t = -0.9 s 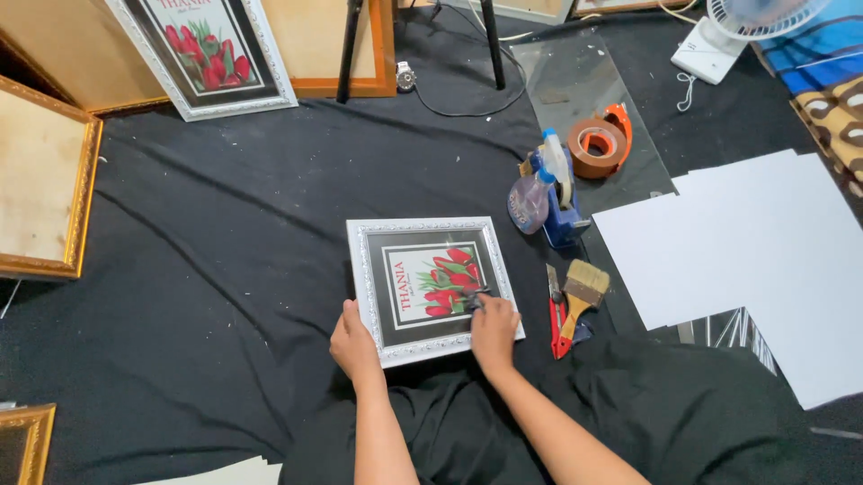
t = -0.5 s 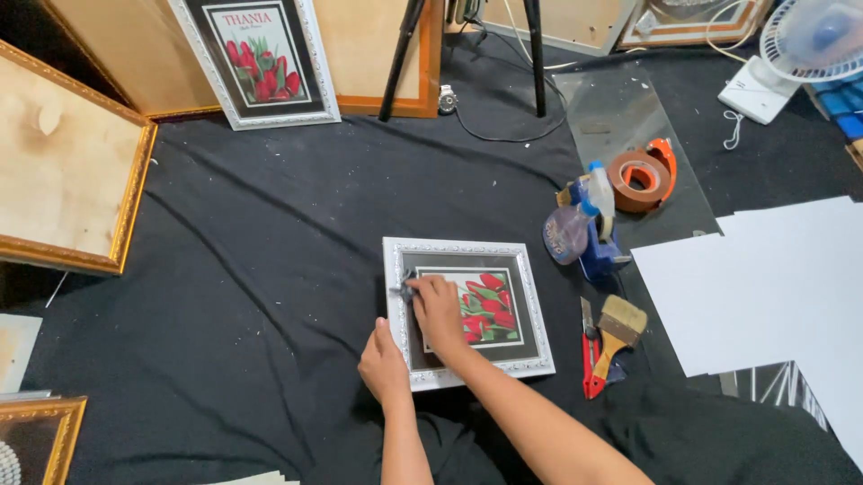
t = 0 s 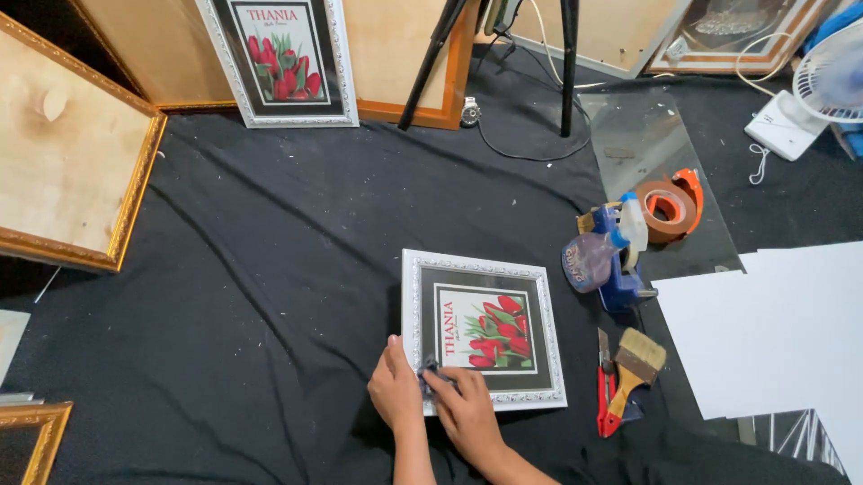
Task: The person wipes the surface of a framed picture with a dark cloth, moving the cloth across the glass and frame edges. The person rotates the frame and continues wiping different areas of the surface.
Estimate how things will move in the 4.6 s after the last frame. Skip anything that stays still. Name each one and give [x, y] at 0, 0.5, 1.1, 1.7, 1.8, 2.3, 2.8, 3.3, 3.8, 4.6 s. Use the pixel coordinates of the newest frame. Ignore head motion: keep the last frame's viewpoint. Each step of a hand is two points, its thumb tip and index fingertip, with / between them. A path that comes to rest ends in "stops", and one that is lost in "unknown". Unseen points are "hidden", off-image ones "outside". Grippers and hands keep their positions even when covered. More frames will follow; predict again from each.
white-framed tulip picture: [483, 330] [480, 331] [482, 338] [476, 336] [478, 338] [494, 331] [502, 342] stops
dark wiping cloth: [429, 372] [487, 274] [492, 357] [519, 363] [519, 363] [519, 363] [480, 360] [568, 385] [567, 376] [466, 380]
left hand: [390, 340]/[404, 341] [396, 339]/[407, 344] [408, 349]/[400, 343] [417, 360]/[388, 352] [418, 362]/[387, 352] [434, 355]/[402, 347] [479, 380]/[480, 361] [555, 409]/[568, 396] [568, 409]/[582, 391] [467, 393]/[469, 382]
right hand: [438, 394]/[428, 372] [495, 293]/[489, 266] [502, 374]/[494, 349] [547, 363]/[556, 362] [554, 358]/[557, 361] [578, 335]/[579, 358] [585, 349]/[586, 372] [587, 342]/[586, 364] stops

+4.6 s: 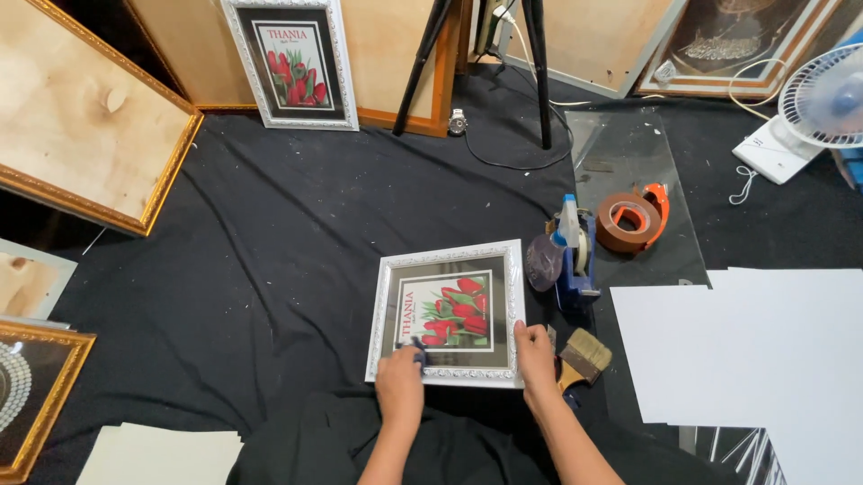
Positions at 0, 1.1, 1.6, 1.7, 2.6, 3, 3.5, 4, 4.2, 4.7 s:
dark wiping cloth: [417, 352] [391, 266] [459, 253] [483, 252] [498, 327] [489, 260] [474, 270] [475, 346] [467, 291] [449, 325]
left hand: [416, 363]/[420, 355] [390, 274]/[389, 261] [465, 266]/[465, 251] [487, 267]/[488, 251] [492, 350]/[502, 332] [485, 276]/[492, 260] [462, 298]/[481, 273] [458, 369]/[477, 354] [457, 313]/[470, 292] [436, 351]/[451, 330]

